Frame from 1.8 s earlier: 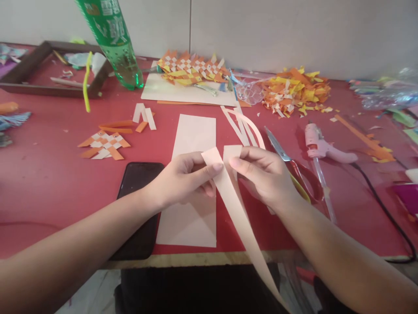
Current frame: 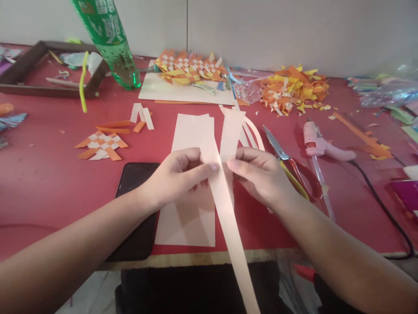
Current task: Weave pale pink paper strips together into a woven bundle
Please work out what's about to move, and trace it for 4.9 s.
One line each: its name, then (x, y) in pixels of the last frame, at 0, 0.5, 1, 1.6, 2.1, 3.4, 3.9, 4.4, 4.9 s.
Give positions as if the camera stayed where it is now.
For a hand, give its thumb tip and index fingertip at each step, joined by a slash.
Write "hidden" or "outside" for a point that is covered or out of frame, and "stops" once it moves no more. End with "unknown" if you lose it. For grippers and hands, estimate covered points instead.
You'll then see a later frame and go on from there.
pale pink paper strip: (230, 196) (237, 188) (228, 188) (229, 179) (233, 180) (228, 164) (232, 158) (229, 157) (233, 149)
pale pink paper strip: (223, 205) (229, 191) (217, 192) (215, 184) (218, 180) (210, 164) (207, 159) (208, 157) (207, 155)
left hand: (221, 165)/(212, 175) (218, 159)/(213, 172) (221, 164)/(220, 170) (225, 173)/(222, 182) (222, 165)/(217, 174) (225, 170)/(211, 183) (222, 165)/(213, 175) (228, 176)/(217, 181) (231, 180)/(219, 190)
right hand: (226, 160)/(228, 169) (230, 155)/(237, 168) (223, 167)/(223, 171) (225, 164)/(222, 171) (227, 161)/(230, 168) (224, 166)/(230, 176) (226, 161)/(240, 174) (224, 170)/(228, 177) (227, 163)/(233, 174)

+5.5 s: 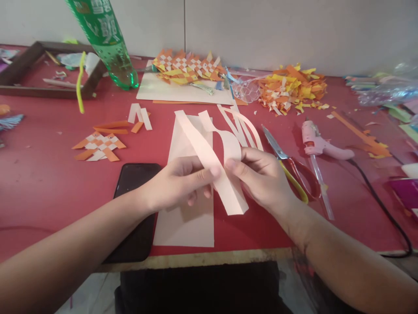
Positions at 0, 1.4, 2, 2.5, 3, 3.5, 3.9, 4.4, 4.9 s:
pale pink paper strip: (232, 148) (223, 140) (221, 160) (223, 171) (225, 143) (247, 159) (270, 166) (273, 167) (271, 151)
pale pink paper strip: (204, 152) (198, 146) (200, 145) (203, 140) stops
left hand: (227, 173)/(219, 183) (219, 166)/(215, 180) (202, 139)/(197, 138) (186, 136)/(160, 114) (187, 136)/(136, 109) (200, 150)/(196, 149) (203, 164)/(204, 165) (210, 167)/(211, 163) (208, 164)/(207, 163)
right hand: (225, 161)/(229, 171) (227, 160)/(236, 180) (239, 197)/(255, 211) (260, 207)/(272, 220) (304, 148)/(295, 144) unknown

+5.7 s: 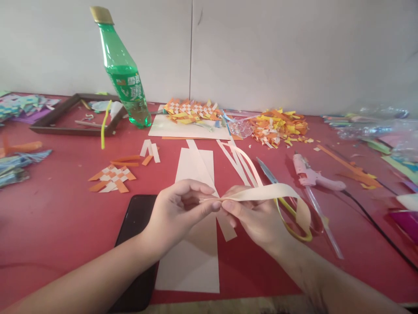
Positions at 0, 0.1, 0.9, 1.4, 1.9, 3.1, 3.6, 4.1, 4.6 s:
pale pink paper strip: (268, 192) (269, 190) (265, 186) (265, 188) (267, 182) (264, 187) (261, 182) (248, 192) (245, 185)
left hand: (219, 206)/(211, 196) (220, 207)/(213, 195) (219, 197)/(215, 199) (221, 203)/(214, 193) (213, 191)/(206, 184) (223, 205)/(218, 215) (224, 205)/(215, 220) (230, 216)/(225, 228) (231, 218)/(221, 240)
right hand: (224, 202)/(221, 207) (224, 199)/(222, 208) (227, 195)/(222, 201) (222, 199)/(224, 210) (234, 188)/(236, 196) (223, 201)/(224, 211) (230, 196)/(236, 206) (227, 207)/(236, 216) (229, 204)/(230, 211)

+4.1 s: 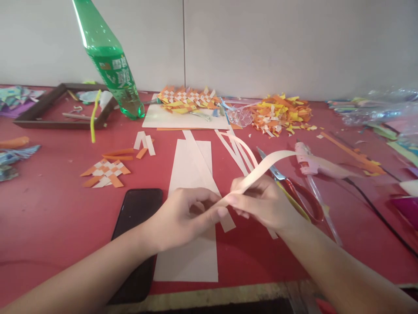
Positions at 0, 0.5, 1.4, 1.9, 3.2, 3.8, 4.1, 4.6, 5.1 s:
pale pink paper strip: (247, 182) (244, 175) (238, 176) (239, 178) (226, 184) (228, 189) (223, 195) (216, 205) (212, 219)
left hand: (228, 208)/(223, 219) (229, 210)/(219, 232) (227, 202)/(225, 209) (226, 203)/(223, 220) (223, 199)/(219, 219) (227, 206)/(222, 216) (227, 205)/(225, 197) (225, 204)/(216, 217) (227, 210)/(221, 218)
right hand: (225, 198)/(234, 207) (227, 196)/(228, 202) (225, 192)/(227, 200) (227, 187)/(229, 197) (219, 193)/(221, 200) (225, 192)/(231, 199) (225, 191)/(230, 200) (228, 186)/(234, 194) (223, 195)/(230, 204)

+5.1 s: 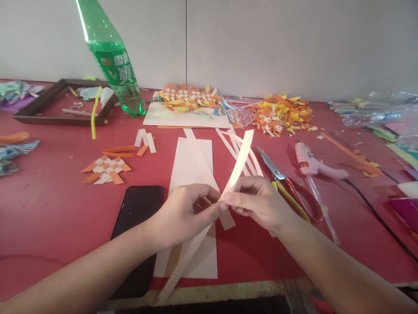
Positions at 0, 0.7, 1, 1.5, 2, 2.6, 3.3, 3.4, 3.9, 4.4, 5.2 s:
pale pink paper strip: (212, 216) (208, 220) (202, 230) (195, 233) (192, 239) (187, 245) (199, 245) (198, 245) (191, 249) (191, 250) (238, 207)
left hand: (227, 208)/(221, 216) (229, 207)/(219, 217) (227, 203)/(218, 221) (226, 204)/(218, 221) (226, 201)/(218, 218) (224, 204)/(217, 221) (228, 203)/(222, 208) (228, 200)/(221, 203) (224, 196)/(218, 202) (224, 197)/(218, 202) (196, 163)/(188, 167)
right hand: (223, 193)/(231, 202) (229, 186)/(241, 195) (224, 188)/(227, 196) (230, 182)/(239, 191) (225, 189)/(233, 199) (236, 176)/(244, 185) (229, 179)/(236, 187) (228, 181)/(236, 191) (227, 181)/(234, 191) (243, 168)/(252, 176) (227, 183)/(224, 184)

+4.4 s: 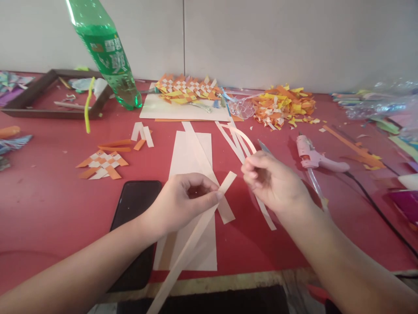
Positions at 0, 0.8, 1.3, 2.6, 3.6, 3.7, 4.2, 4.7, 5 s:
pale pink paper strip: (191, 244) (238, 201) (250, 220) (249, 238) (245, 230) (241, 222) (233, 208) (213, 186) (207, 181)
left hand: (223, 191)/(217, 196) (194, 156)/(187, 161) (212, 172)/(206, 178) (223, 194)/(220, 197) (204, 164)/(203, 173) (199, 160)/(197, 169) (224, 190)/(216, 192) (196, 156)/(196, 167) (225, 191)/(219, 192)
right hand: (243, 161)/(252, 169) (227, 177)/(223, 178) (222, 194)/(230, 197) (222, 192)/(226, 195) (224, 193)/(228, 195) (224, 194)/(228, 196) (222, 191)/(226, 192) (223, 193)/(226, 195) (221, 193)/(223, 195)

